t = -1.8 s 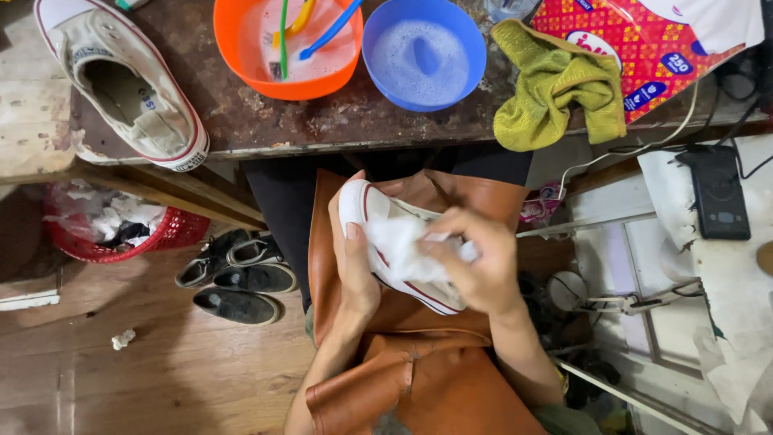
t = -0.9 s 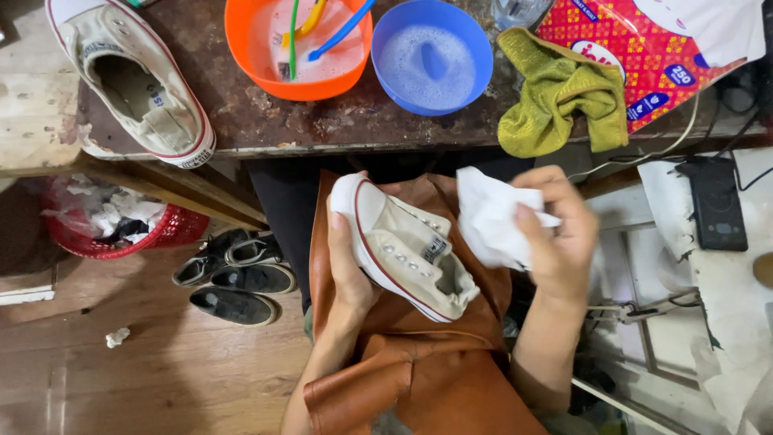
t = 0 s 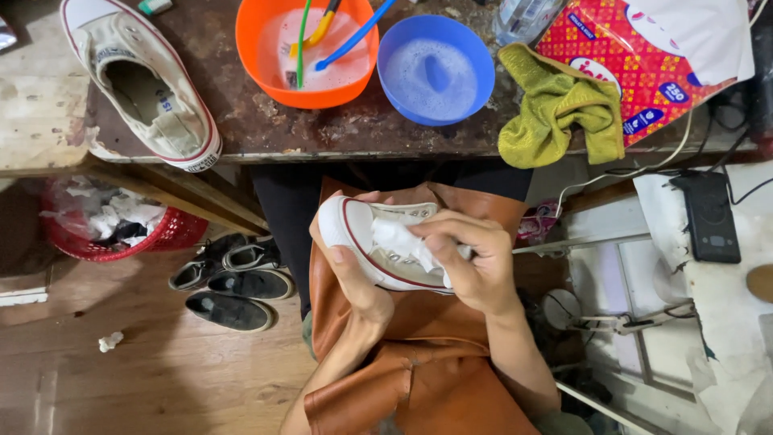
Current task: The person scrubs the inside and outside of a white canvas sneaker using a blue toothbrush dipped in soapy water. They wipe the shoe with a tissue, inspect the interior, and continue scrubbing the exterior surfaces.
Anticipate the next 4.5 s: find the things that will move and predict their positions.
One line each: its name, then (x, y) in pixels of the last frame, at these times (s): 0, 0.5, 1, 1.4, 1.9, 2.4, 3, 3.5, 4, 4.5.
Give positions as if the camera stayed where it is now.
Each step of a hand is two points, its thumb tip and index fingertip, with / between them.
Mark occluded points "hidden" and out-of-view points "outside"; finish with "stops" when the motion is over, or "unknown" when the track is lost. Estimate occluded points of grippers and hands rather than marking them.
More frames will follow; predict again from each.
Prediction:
white canvas sneaker with red stripe: (389, 245) (402, 243) (403, 250) (389, 237) (400, 243) (408, 258) (413, 264) (403, 253) (402, 260) (384, 259)
crumpled white tissue: (408, 243) (475, 222) (436, 246) (428, 243) (425, 269) (416, 287) (427, 289) (443, 268) (458, 244) (444, 266)
left hand: (329, 253)/(336, 194) (363, 259)/(360, 200) (359, 275)/(363, 197) (362, 245)/(367, 192) (389, 287)/(367, 216) (393, 304)/(371, 220) (393, 300)/(377, 225) (360, 285)/(362, 209) (368, 302)/(362, 223) (345, 305)/(338, 224)
right hand: (427, 242)/(411, 233) (405, 232)/(430, 259) (452, 245)/(446, 260) (409, 298)/(399, 238) (454, 232)/(426, 248) (430, 238)/(440, 285) (435, 246)/(443, 285) (472, 237)/(450, 258) (441, 243)/(445, 298) (475, 240)/(457, 260)

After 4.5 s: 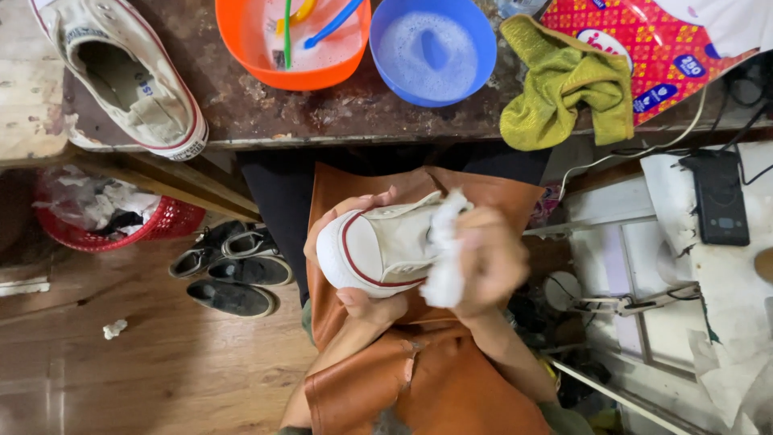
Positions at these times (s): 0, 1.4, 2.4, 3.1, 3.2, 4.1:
crumpled white tissue: (444, 254) (419, 256) (422, 237) (406, 239) (403, 238) (426, 258)
left hand: (340, 297)/(332, 212) (319, 291)/(328, 202) (321, 290)/(332, 200) (321, 272)/(326, 192) (322, 273)/(329, 193) (337, 279)/(361, 194)
right hand: (477, 227)/(458, 247) (432, 238)/(444, 224) (426, 198)/(440, 215) (407, 239)/(417, 253) (415, 231)/(420, 249) (448, 223)/(445, 273)

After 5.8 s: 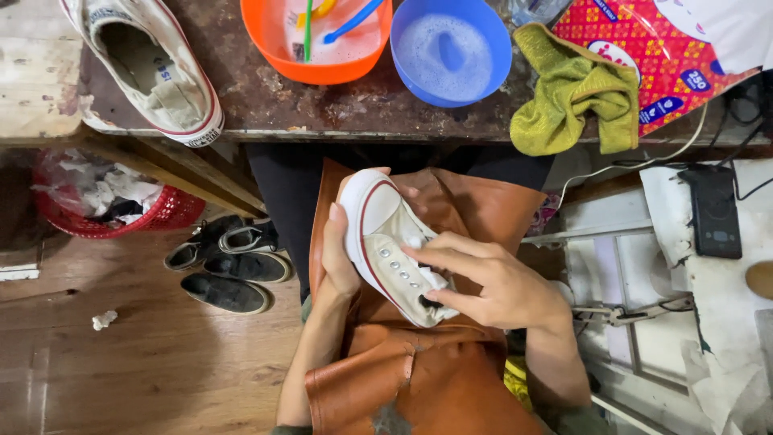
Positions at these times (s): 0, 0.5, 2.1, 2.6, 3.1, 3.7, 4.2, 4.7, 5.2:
white canvas sneaker with red stripe: (395, 250) (375, 249) (386, 262) (386, 262) (386, 262) (386, 262) (373, 273) (388, 259) (371, 267)
crumpled white tissue: (423, 260) (458, 223) (391, 267) (359, 258) (261, 280) (203, 215) stops
left hand: (334, 211)/(388, 168) (300, 233)/(329, 190) (380, 283)/(392, 269) (362, 276)/(361, 249) (244, 313)/(216, 306) (126, 244)/(128, 242) (245, 255)/(251, 257) (381, 286)/(378, 262) (359, 308)/(374, 299)
right hand: (427, 287)/(400, 246) (447, 243)/(448, 211) (637, 346)/(625, 354) unknown

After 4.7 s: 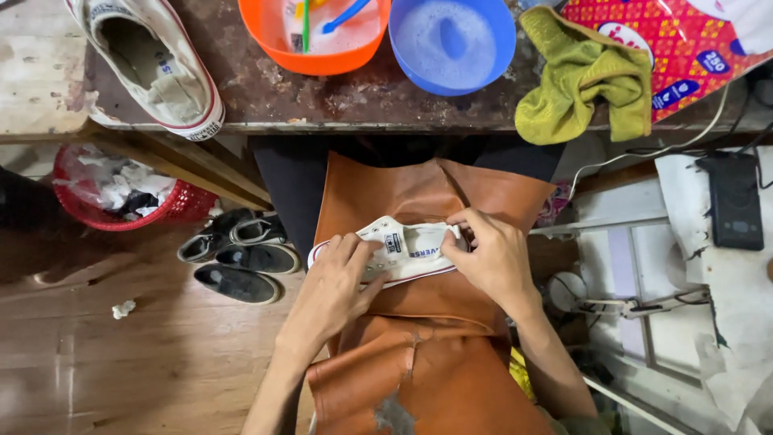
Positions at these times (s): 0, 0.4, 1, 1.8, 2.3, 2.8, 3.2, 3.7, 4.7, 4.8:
white canvas sneaker with red stripe: (393, 251) (375, 260) (373, 250) (401, 241) (429, 249) (403, 272) (377, 233) (426, 281) (379, 237) (374, 229)
blue toothbrush: (347, 14) (347, 14) (347, 14) (347, 14) (347, 14) (347, 14) (347, 14) (347, 14) (347, 14) outside
left hand: (384, 279)/(380, 255) (362, 300)/(377, 291) (344, 241)/(294, 187) (345, 239)/(335, 164) (363, 230)/(359, 166) (349, 229)/(361, 170) (341, 250)/(292, 187) (409, 232)/(388, 253) (354, 219)/(376, 219) (347, 225)/(366, 210)
right hand: (446, 233)/(451, 222) (393, 235)/(389, 214) (395, 220)/(386, 213) (459, 217)/(455, 231) (492, 213)/(492, 230) (482, 237)/(478, 263) (472, 244)/(466, 227) (477, 227)/(462, 223) outside outside

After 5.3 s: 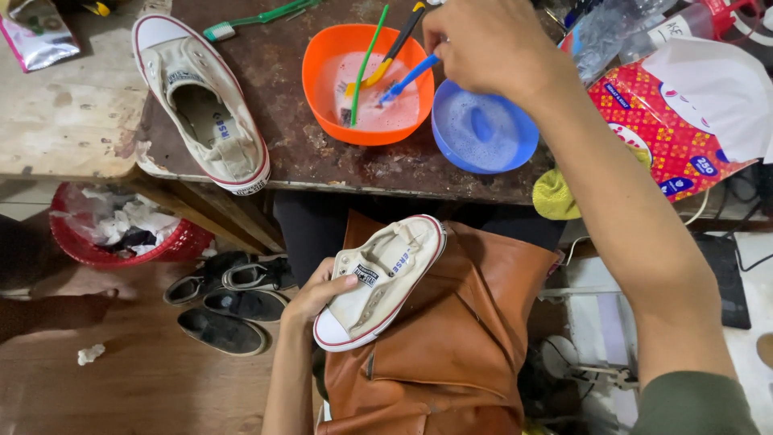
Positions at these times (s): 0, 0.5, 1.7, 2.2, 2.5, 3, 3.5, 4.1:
white canvas sneaker with red stripe: (378, 283) (378, 277) (378, 272) (412, 267) (428, 267) (427, 284) (407, 286) (446, 304)
blue toothbrush: (417, 71) (428, 58) (430, 86) (435, 91) (442, 91) hidden hidden (405, 108)
left hand: (358, 280)/(370, 268) (353, 292)/(371, 269) (334, 267)/(358, 266) (400, 292)/(403, 248) (428, 312)/(410, 247) (381, 307)/(411, 274) (395, 296)/(416, 272) (422, 293)/(410, 237)
right hand: (444, 52)/(432, 58) (456, 46)/(454, 42) (454, 91)/(467, 93) (459, 92)/(472, 89) (464, 94)/(475, 92) unknown

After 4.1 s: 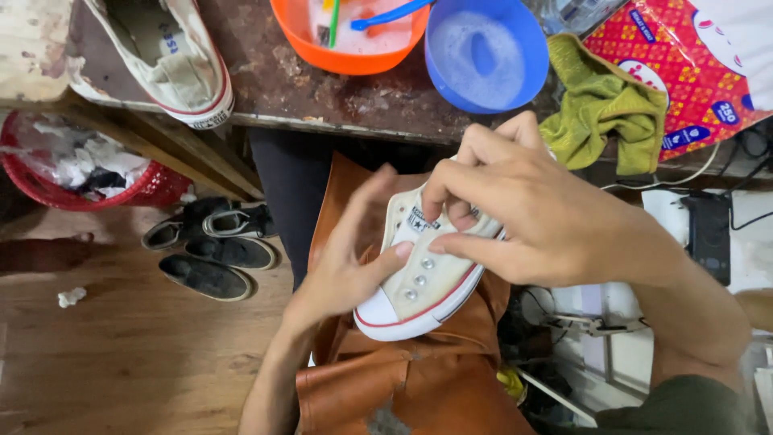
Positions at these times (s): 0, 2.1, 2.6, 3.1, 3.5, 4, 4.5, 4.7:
white canvas sneaker with red stripe: (432, 256) (437, 290) (439, 296) (434, 297) (447, 303) (439, 298) (442, 291) (445, 289)
blue toothbrush: (394, 13) hidden hidden (517, 0) (531, 43) (556, 53) (563, 66) (579, 117)
left hand: (406, 243)/(395, 181) (436, 314)/(424, 299) (425, 313)/(421, 297) (418, 313)/(421, 288) (434, 315)/(441, 286) (428, 322)/(434, 284) (423, 324)/(431, 280) (428, 324)/(437, 283)

